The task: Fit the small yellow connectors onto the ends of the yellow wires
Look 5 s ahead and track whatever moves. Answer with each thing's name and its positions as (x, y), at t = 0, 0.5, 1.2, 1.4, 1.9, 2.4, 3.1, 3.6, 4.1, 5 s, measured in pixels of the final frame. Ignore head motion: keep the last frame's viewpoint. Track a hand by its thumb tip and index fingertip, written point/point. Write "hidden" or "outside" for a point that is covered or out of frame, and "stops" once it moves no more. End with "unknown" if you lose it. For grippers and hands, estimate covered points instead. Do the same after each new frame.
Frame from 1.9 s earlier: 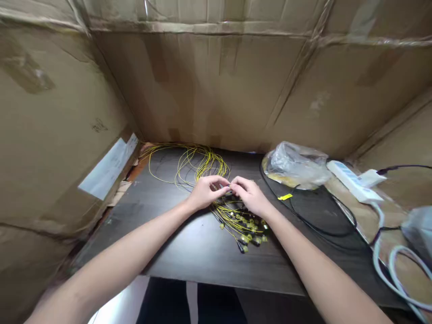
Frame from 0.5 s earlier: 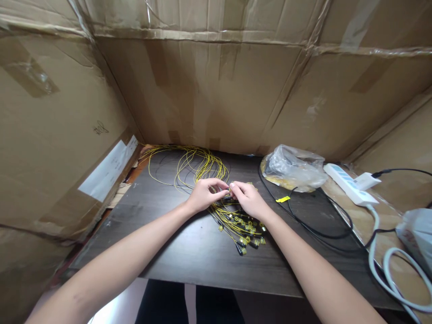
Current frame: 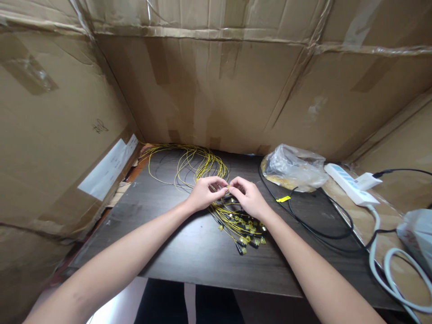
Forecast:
left hand: (228, 189)/(228, 188) (228, 189)/(228, 188) (229, 190)/(228, 189) (228, 190)/(229, 189) (228, 188)/(227, 188) (228, 188)/(227, 187) (230, 191)/(228, 190) (228, 187)/(230, 184) (226, 190)/(229, 174) (226, 182)/(226, 182)
right hand: (228, 187)/(230, 192) (230, 184)/(233, 196) (230, 185)/(232, 196) (230, 184)/(232, 194) (229, 184)/(231, 190) (230, 184)/(231, 191) (230, 185)/(232, 195) (229, 186)/(230, 189) (229, 191)/(226, 188) (239, 178)/(235, 175)

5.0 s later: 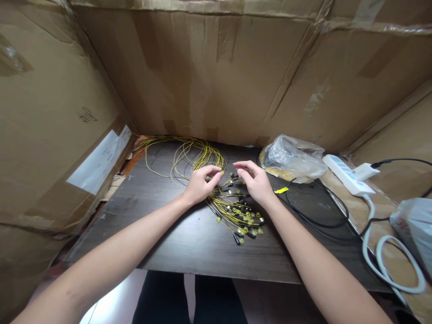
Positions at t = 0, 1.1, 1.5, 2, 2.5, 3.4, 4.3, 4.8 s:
yellow wire with black plug: (221, 176) (229, 188) (234, 187) (235, 188) (232, 186) (232, 191) (228, 184) (228, 186)
small yellow connector: hidden (262, 197) (262, 197) (262, 197) (262, 197) (262, 197) (262, 197) (272, 211)
left hand: (223, 174)/(223, 174) (229, 190)/(227, 188) (225, 193)/(228, 191) (232, 195)/(232, 189) (230, 189)/(227, 192) (230, 193)/(231, 192) (227, 186)/(231, 177) (225, 186)/(232, 184)
right hand: (237, 169)/(232, 167) (260, 159)/(258, 166) (248, 188)/(245, 191) (243, 190)/(243, 190) (240, 180)/(240, 178) (243, 196)/(239, 196) (261, 164)/(257, 164) (278, 212)/(277, 207)

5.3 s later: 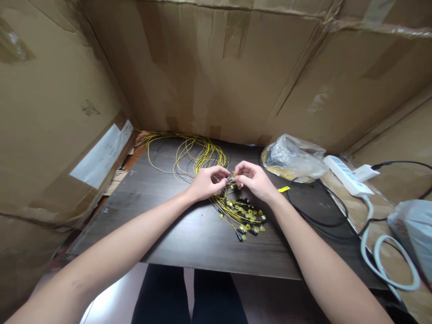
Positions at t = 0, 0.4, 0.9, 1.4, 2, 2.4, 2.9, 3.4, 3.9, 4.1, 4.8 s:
right hand: (237, 179)/(239, 175) (232, 179)/(231, 175) (232, 176)/(230, 175) (231, 176)/(229, 175) (230, 176)/(227, 174) (231, 174)/(228, 173) (230, 176)/(227, 175) (231, 176)/(228, 175) (231, 175)/(229, 175) (231, 177)/(230, 179) (230, 177)/(231, 182)

